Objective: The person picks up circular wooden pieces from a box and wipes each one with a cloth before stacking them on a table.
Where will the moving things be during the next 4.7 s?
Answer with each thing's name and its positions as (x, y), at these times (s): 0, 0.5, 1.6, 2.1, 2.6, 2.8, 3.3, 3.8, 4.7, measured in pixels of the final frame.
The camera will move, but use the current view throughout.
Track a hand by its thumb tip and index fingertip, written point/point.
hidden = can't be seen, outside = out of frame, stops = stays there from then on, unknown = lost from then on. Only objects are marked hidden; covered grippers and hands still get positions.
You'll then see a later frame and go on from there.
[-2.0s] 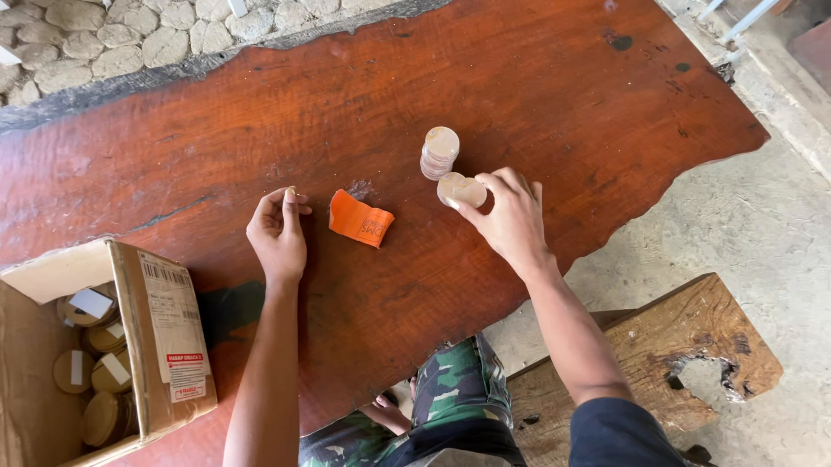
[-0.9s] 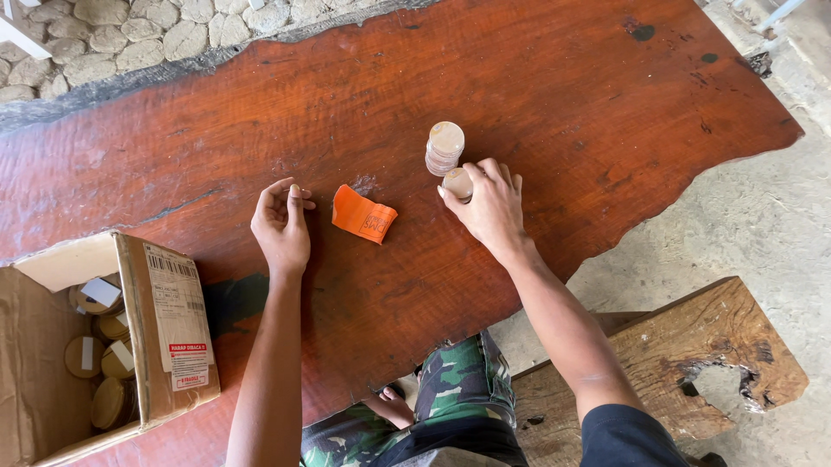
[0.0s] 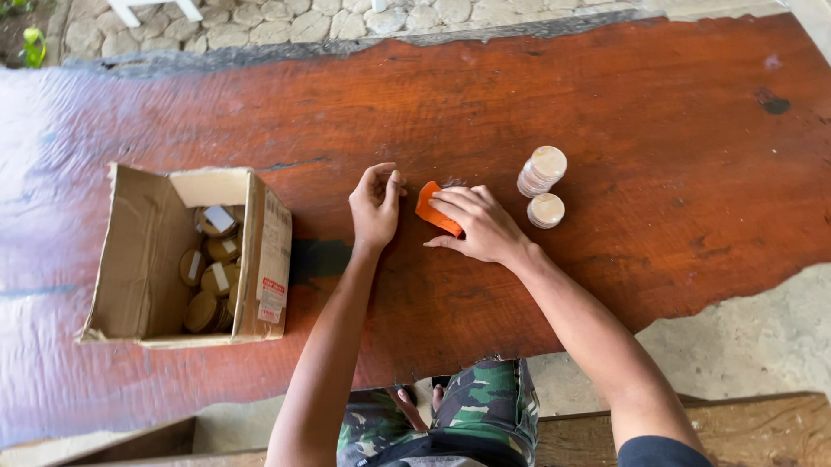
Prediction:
orange cloth: (436, 209) (433, 213) (450, 216) (447, 218) (446, 201) (445, 195) (449, 189) (457, 186) (448, 197)
round wooden disc: hidden hidden hidden (232, 269) (271, 241) (360, 259) (422, 204) (433, 188) (427, 182)
left hand: (394, 174)/(395, 166) (399, 198)/(392, 181) (244, 286)/(254, 290) (235, 271)/(215, 279) (260, 247)/(265, 238) (349, 265)/(366, 254) (414, 208)/(415, 202) (426, 188)/(427, 185) (417, 188)/(418, 191)
right hand: (427, 246)/(431, 205) (431, 235)/(432, 213) (436, 237)/(450, 219) (436, 243)/(451, 218) (439, 212)/(449, 211) (439, 202)/(451, 206) (453, 194)/(443, 184) (466, 197)/(447, 176) (465, 206)/(436, 186)

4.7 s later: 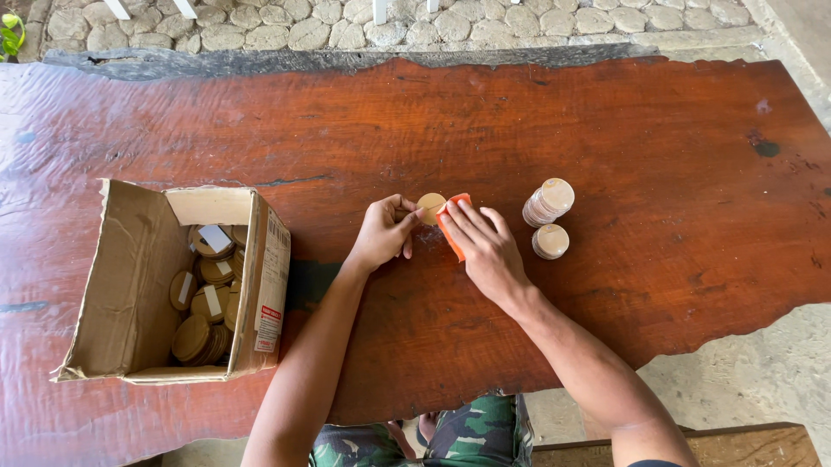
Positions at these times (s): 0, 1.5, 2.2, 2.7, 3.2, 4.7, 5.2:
orange cloth: (453, 226) (436, 237) (436, 236) (447, 228) (430, 241) (439, 238) (446, 229)
right hand: (471, 236)/(443, 215) (431, 252)/(422, 231) (425, 256)/(425, 231) (437, 247)/(438, 216) (426, 261)/(422, 232) (428, 254)/(429, 224) (436, 248)/(437, 219)

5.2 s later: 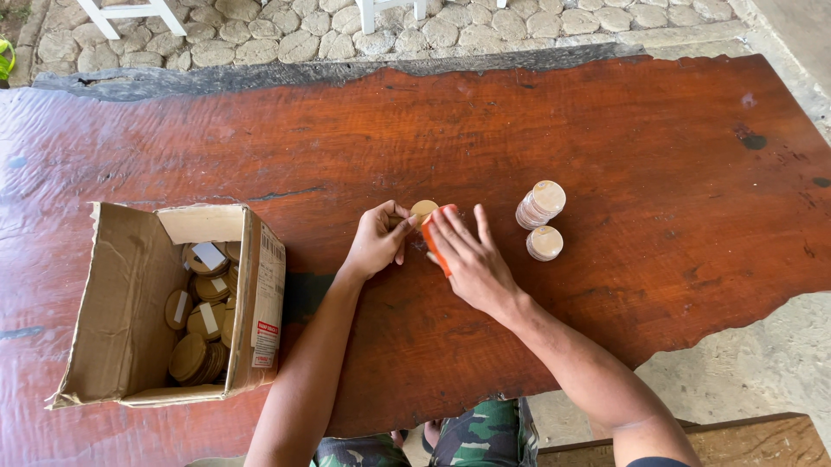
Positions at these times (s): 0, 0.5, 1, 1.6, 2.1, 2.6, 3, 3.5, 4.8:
orange cloth: (438, 236) (424, 249) (442, 234) (429, 247) (438, 234) (423, 254) (426, 247) (441, 232) (430, 245)
right hand: (429, 256)/(428, 227) (417, 270)/(413, 245) (432, 252)/(433, 224) (419, 265)/(418, 240) (428, 254)/(428, 224) (416, 272)/(410, 245) (419, 265)/(414, 238) (432, 253)/(431, 224) (422, 263)/(420, 236)

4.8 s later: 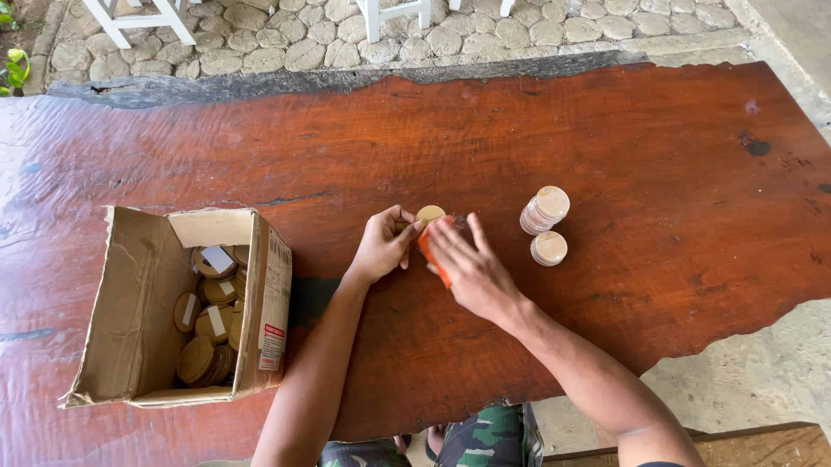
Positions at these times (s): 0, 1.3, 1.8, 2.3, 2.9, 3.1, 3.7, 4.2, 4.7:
right hand: (427, 267)/(425, 241) (423, 273)/(420, 247) (437, 257)/(439, 230) (424, 278)/(416, 249) (432, 263)/(429, 234) (427, 267)/(426, 244) (429, 273)/(420, 251) (438, 259)/(434, 234) (429, 267)/(425, 245)

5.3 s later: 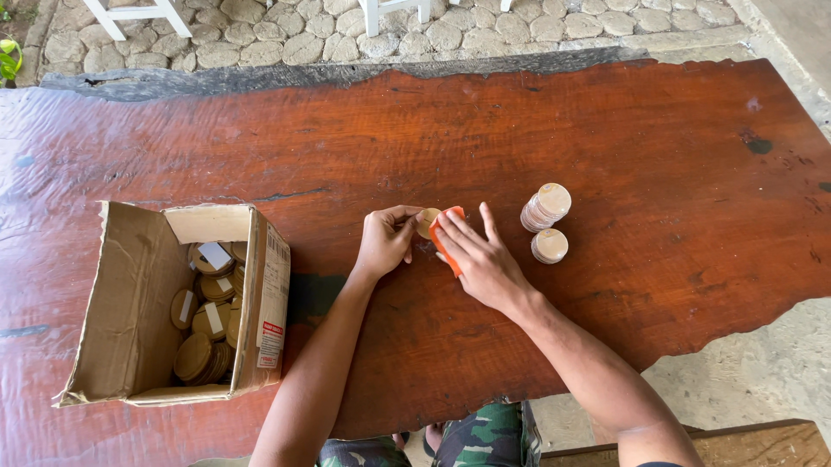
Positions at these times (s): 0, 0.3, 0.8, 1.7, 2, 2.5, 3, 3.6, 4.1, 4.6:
orange cloth: (447, 237) (438, 245) (438, 247) (439, 246) (433, 257) (445, 241) (431, 261) (434, 260) (435, 257) (441, 250)
right hand: (437, 258)/(433, 234) (431, 264)/(427, 242) (431, 268)/(425, 245) (435, 264)/(428, 241) (426, 272)/(425, 255) (435, 261)/(432, 238) (425, 278)/(419, 258) (427, 278)/(425, 261) (429, 274)/(424, 258) (435, 266)/(430, 248)

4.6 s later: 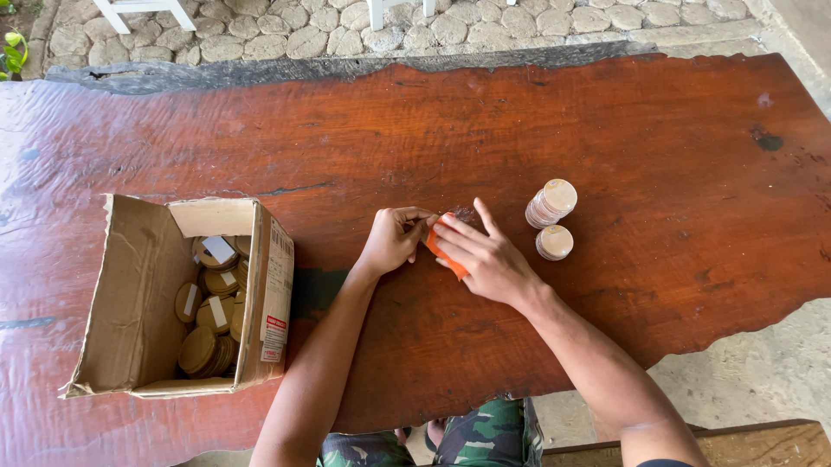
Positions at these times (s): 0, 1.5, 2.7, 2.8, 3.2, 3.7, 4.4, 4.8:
orange cloth: (445, 245) (438, 260) (442, 249) (449, 242) (443, 250) (441, 253) (443, 246) (454, 238)
right hand: (439, 261)/(434, 243) (431, 275)/(429, 262) (435, 265)/(431, 248) (440, 261)/(436, 240) (435, 268)/(434, 251) (433, 268)/(432, 253) (439, 259)/(436, 244) (455, 249)/(447, 231)

